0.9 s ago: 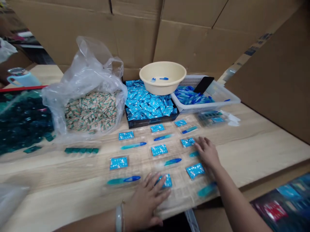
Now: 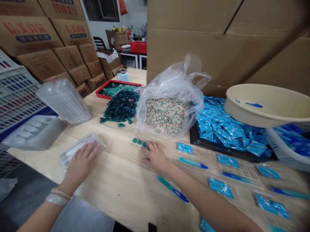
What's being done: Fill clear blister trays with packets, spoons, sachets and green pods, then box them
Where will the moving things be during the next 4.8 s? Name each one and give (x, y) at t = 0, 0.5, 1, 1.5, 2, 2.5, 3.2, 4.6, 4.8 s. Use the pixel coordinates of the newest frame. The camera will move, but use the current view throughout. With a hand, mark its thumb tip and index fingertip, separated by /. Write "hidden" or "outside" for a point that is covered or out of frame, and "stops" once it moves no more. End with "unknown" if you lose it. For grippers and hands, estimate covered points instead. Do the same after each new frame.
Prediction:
small beige and green sachet: hidden (157, 128) (157, 131) (157, 131) (155, 131) (169, 137) (168, 167) (163, 167) (174, 164)
left hand: (94, 157)/(101, 146) (152, 128)/(153, 130) (155, 132)/(157, 129) (155, 132)/(158, 130) (155, 132)/(157, 129) (156, 145)/(161, 136) (161, 187)/(168, 157) (161, 188)/(168, 156) (163, 181)/(168, 166)
right hand: (143, 160)/(141, 148) (162, 129)/(161, 132) (160, 133)/(159, 132) (160, 133)/(157, 132) (159, 134)/(157, 133) (168, 141)/(166, 140) (168, 171)/(169, 173) (166, 170)/(167, 172) (173, 167)/(177, 168)

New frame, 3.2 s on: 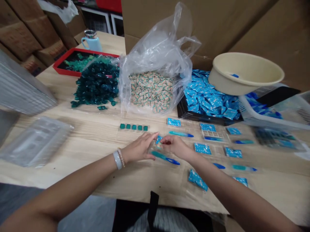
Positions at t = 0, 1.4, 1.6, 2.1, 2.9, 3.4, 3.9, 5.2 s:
small beige and green sachet: (160, 143) (156, 143) (166, 139) (192, 138) (188, 140) (185, 141) (181, 141) (178, 144)
left hand: (155, 162)/(160, 134) (155, 163)/(159, 133) (156, 156)/(160, 142) (157, 146)/(155, 146) (171, 141)/(168, 143) (189, 140)/(187, 142) (183, 141)/(184, 140) (156, 109)/(157, 109)
right hand: (160, 146)/(161, 148) (158, 145)/(160, 147) (166, 141)/(168, 142) (195, 139)/(196, 141) (185, 140)/(183, 141) (190, 142)/(191, 142) (186, 141)/(185, 143) (172, 112)/(173, 117)

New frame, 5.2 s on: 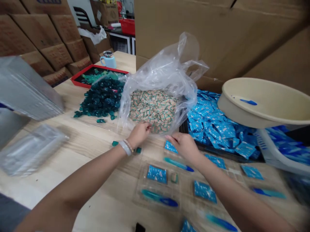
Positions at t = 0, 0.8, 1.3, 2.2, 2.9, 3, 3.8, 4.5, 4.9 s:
left hand: (153, 132)/(154, 131) (158, 131)/(158, 131) (154, 128)/(157, 129) (145, 123)/(147, 124) (150, 128)/(153, 126) (150, 128)/(153, 127) (142, 128)/(146, 127) (147, 122)/(147, 121) (140, 125)/(143, 124)
right hand: (169, 139)/(170, 144) (160, 133)/(159, 132) (161, 127)/(158, 125) (160, 122)/(158, 123) (160, 128)/(157, 128) (160, 128)/(156, 128) (151, 128)/(148, 127) (155, 126)/(151, 126) (153, 124)/(149, 123)

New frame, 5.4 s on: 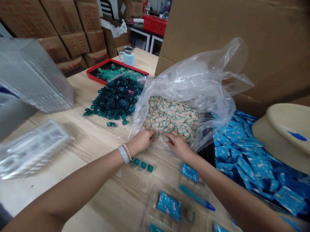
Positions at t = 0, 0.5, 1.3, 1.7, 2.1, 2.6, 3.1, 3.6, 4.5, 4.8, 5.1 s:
left hand: (153, 139)/(158, 137) (153, 143)/(160, 139) (153, 141)/(158, 139) (157, 138)/(158, 138) (157, 141)/(161, 140) (161, 141)/(163, 141) (154, 140)/(155, 142) (153, 141)/(155, 143) (160, 144)/(165, 144) stops
right hand: (167, 141)/(162, 136) (167, 143)/(162, 141) (167, 142)/(161, 141) (166, 142)/(162, 140) (167, 143)/(161, 139) (167, 143)/(161, 142) (163, 132)/(160, 133) (164, 134)/(159, 132) (167, 142)/(162, 140) stops

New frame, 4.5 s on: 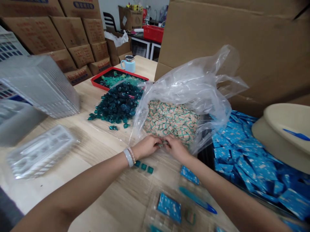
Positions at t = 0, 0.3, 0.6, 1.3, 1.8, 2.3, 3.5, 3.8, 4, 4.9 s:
small beige and green sachet: (159, 145) (160, 146) (159, 146) (164, 138) (228, 194) hidden hidden hidden hidden hidden
small beige and green sachet: (165, 143) (164, 144) (163, 144) (218, 162) outside (282, 220) hidden hidden hidden hidden
left hand: (160, 147)/(164, 146) (160, 148)/(164, 148) (160, 148)/(165, 149) (168, 143)/(164, 140) (232, 199)/(229, 192) (223, 192)/(222, 191) (226, 207)/(225, 194) (231, 215)/(228, 198) (231, 215)/(229, 197) (159, 125)/(158, 124)
right hand: (167, 145)/(162, 142) (166, 145)/(160, 140) (166, 144)/(160, 142) (222, 169)/(215, 163) outside (289, 228)/(275, 218) outside/(289, 228) outside/(282, 227) outside/(283, 227) (176, 131)/(169, 126)

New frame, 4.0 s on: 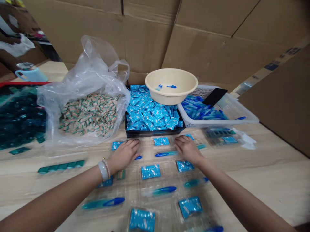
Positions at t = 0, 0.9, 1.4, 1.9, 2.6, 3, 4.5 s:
left hand: (139, 154)/(140, 144) (77, 123)/(79, 123) (71, 129)/(76, 129) (71, 134)/(74, 133) (68, 135)/(75, 133) (75, 143)/(78, 142) (75, 145)/(78, 143)
right hand: (175, 144)/(173, 141) (91, 120)/(86, 119) (91, 127)/(87, 126) (81, 131)/(82, 132) (82, 132)/(80, 133) (87, 136)/(85, 137) (84, 139)/(78, 143)

